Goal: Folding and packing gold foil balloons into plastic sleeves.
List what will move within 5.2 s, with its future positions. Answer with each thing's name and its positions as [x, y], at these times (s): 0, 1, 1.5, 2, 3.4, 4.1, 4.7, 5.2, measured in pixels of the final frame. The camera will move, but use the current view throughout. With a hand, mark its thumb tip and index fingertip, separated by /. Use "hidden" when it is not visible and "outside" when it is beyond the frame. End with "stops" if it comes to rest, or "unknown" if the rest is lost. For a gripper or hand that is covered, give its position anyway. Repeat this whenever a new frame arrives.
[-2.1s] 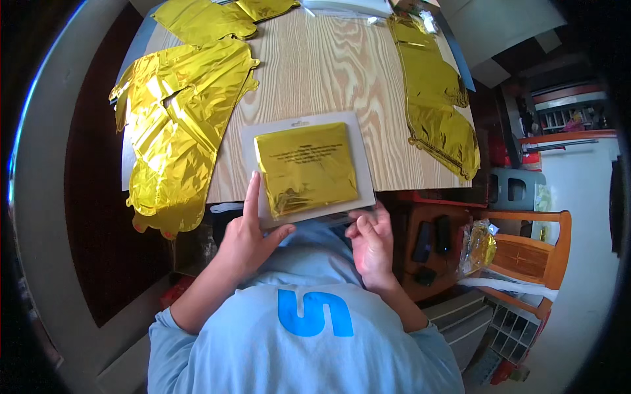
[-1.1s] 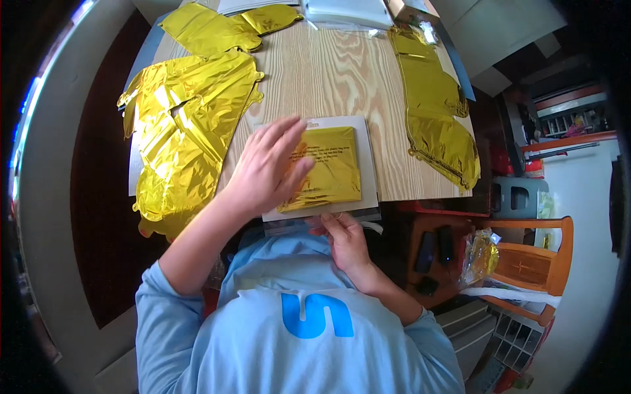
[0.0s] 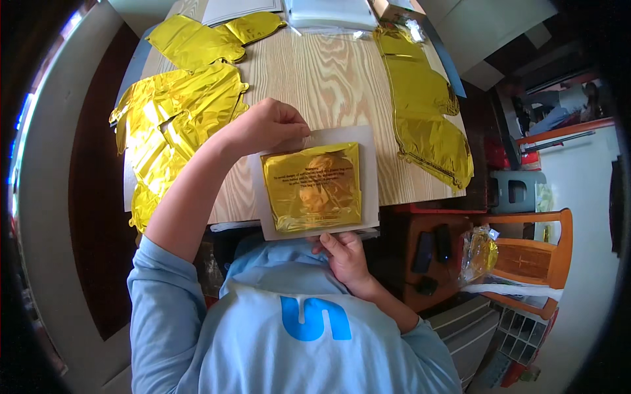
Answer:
plastic sleeve packed with card and folded gold balloons: [314, 185] [308, 190] [309, 179] [312, 175] [306, 167] [308, 167] [304, 165] [304, 162]
left hand: [307, 131]/[300, 136] [300, 125]/[299, 120] [282, 228]/[290, 194] [295, 224]/[300, 179] [305, 219]/[310, 207] [304, 209]/[306, 199] [305, 210]/[305, 202] [301, 208]/[305, 200]
right hand: [325, 234]/[314, 231] [318, 240]/[314, 238] [314, 230]/[309, 227] [319, 223]/[309, 223] [359, 115]/[361, 110] [356, 224]/[359, 226] [350, 217]/[356, 188] [355, 197]/[356, 185]

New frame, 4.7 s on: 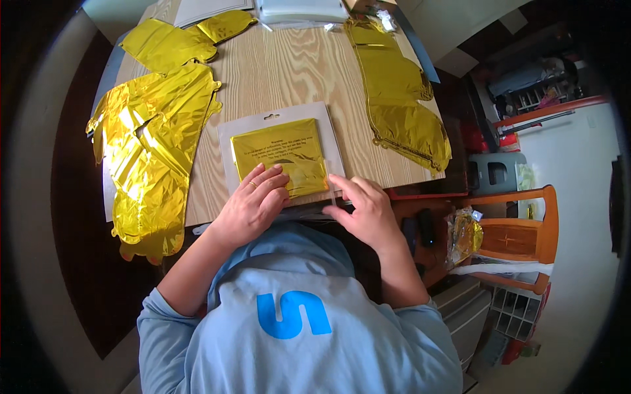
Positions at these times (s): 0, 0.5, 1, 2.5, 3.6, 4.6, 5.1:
plastic sleeve packed with card and folded gold balloons: [280, 158] [280, 155] [277, 154] [271, 153] [274, 157] [282, 165] [384, 237]
left hand: [285, 203]/[283, 195] [280, 201]/[283, 193] [291, 203]/[308, 187] [297, 215]/[300, 206] [230, 282]/[215, 270] [264, 216]/[277, 186] [335, 262]/[360, 258]
right hand: [331, 207]/[334, 176] [334, 186]/[334, 174] [343, 201]/[345, 189] [312, 201]/[318, 195] [332, 209]/[319, 182] [333, 192]/[346, 181] [409, 233]/[407, 216]

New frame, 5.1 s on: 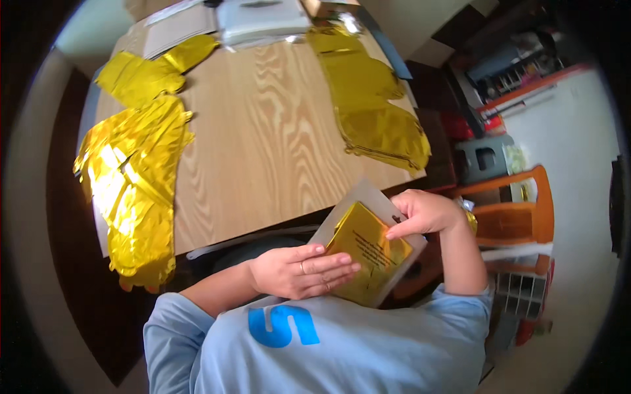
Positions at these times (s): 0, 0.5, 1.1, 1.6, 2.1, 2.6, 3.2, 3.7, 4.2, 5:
gold foil letter A balloon: [136, 177] [136, 177] [136, 177] [136, 177] [136, 180] [133, 174] [121, 140] [37, 184] hidden [265, 150]
left hand: [319, 276]/[342, 270] [249, 265]/[258, 258] [155, 230]/[145, 224] [163, 274]/[159, 255] [158, 255]/[144, 256] [114, 221]/[113, 221] [125, 159]/[118, 151] unknown
right hand: [392, 238]/[390, 221] [412, 171]/[410, 168] [447, 163]/[446, 157] [183, 236]/[165, 216] [184, 225]/[173, 207] [174, 249]/[166, 235] [167, 181]/[157, 146] [165, 181]/[160, 146] [152, 180]/[156, 145] [290, 96]/[296, 59]

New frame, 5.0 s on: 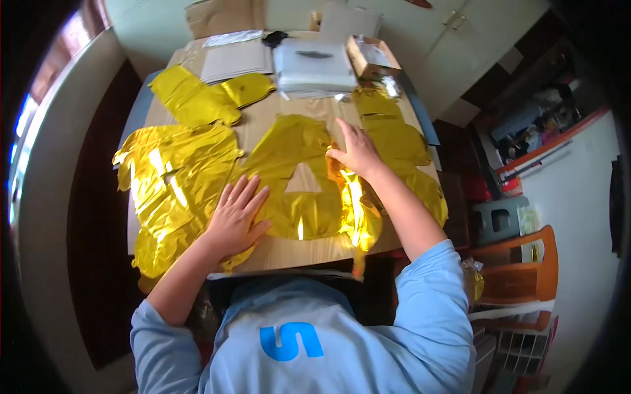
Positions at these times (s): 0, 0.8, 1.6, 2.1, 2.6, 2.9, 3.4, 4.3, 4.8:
gold foil letter A balloon: [304, 197] [264, 220] stops
gold foil letter balloon with red valve: [402, 150] [389, 159] [503, 194] [466, 148] [319, 188] stops
left hand: [266, 223]/[264, 190] [305, 176]/[310, 150] [370, 149]/[368, 118] [357, 138]/[354, 114] [232, 123]/[229, 114] [232, 126]/[233, 124] [225, 103]/[224, 103] [229, 111]/[222, 109] [222, 111]/[222, 85]
right hand: [330, 151]/[340, 117] [371, 118]/[380, 122] [530, 196]/[534, 191] [475, 116]/[474, 112] [286, 128]/[293, 124] [284, 118]/[292, 119] [247, 115]/[241, 106] [243, 113]/[240, 106] [236, 112]/[238, 106]

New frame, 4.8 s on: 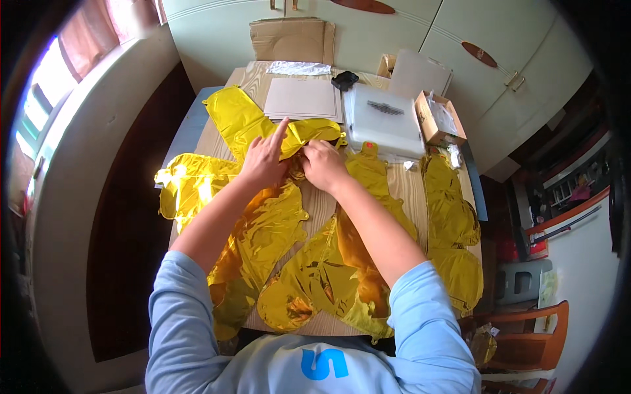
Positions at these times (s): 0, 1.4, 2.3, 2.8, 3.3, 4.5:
gold foil L-shaped balloon: [261, 130] [408, 122] [366, 267] [366, 271] [365, 274] [372, 278]
left hand: [286, 157]/[290, 128] [334, 292]/[349, 261] [329, 271]/[337, 242] [335, 265]/[344, 239] [330, 271]/[339, 247] [349, 287]/[368, 264]
right hand: [301, 160]/[303, 154] [473, 89]/[469, 89] [389, 317]/[390, 307] [393, 324]/[395, 315] [391, 329]/[390, 322] [401, 328]/[396, 324]

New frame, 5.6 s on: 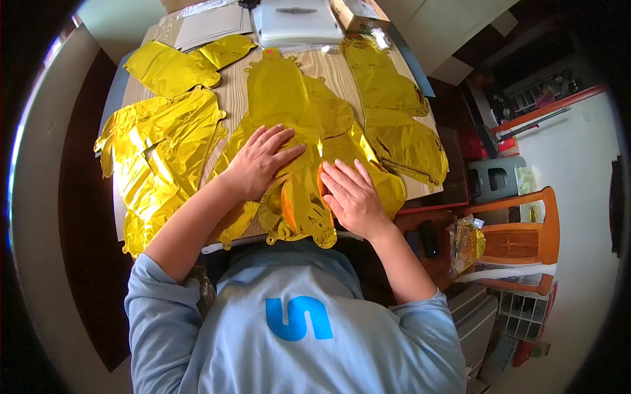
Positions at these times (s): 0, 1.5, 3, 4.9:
left hand: [282, 171]/[302, 145] [307, 188]/[325, 157] [302, 159]/[300, 126] unknown
right hand: [327, 197]/[325, 175] [337, 224]/[327, 211] [317, 127]/[310, 105] [338, 132]/[343, 111]

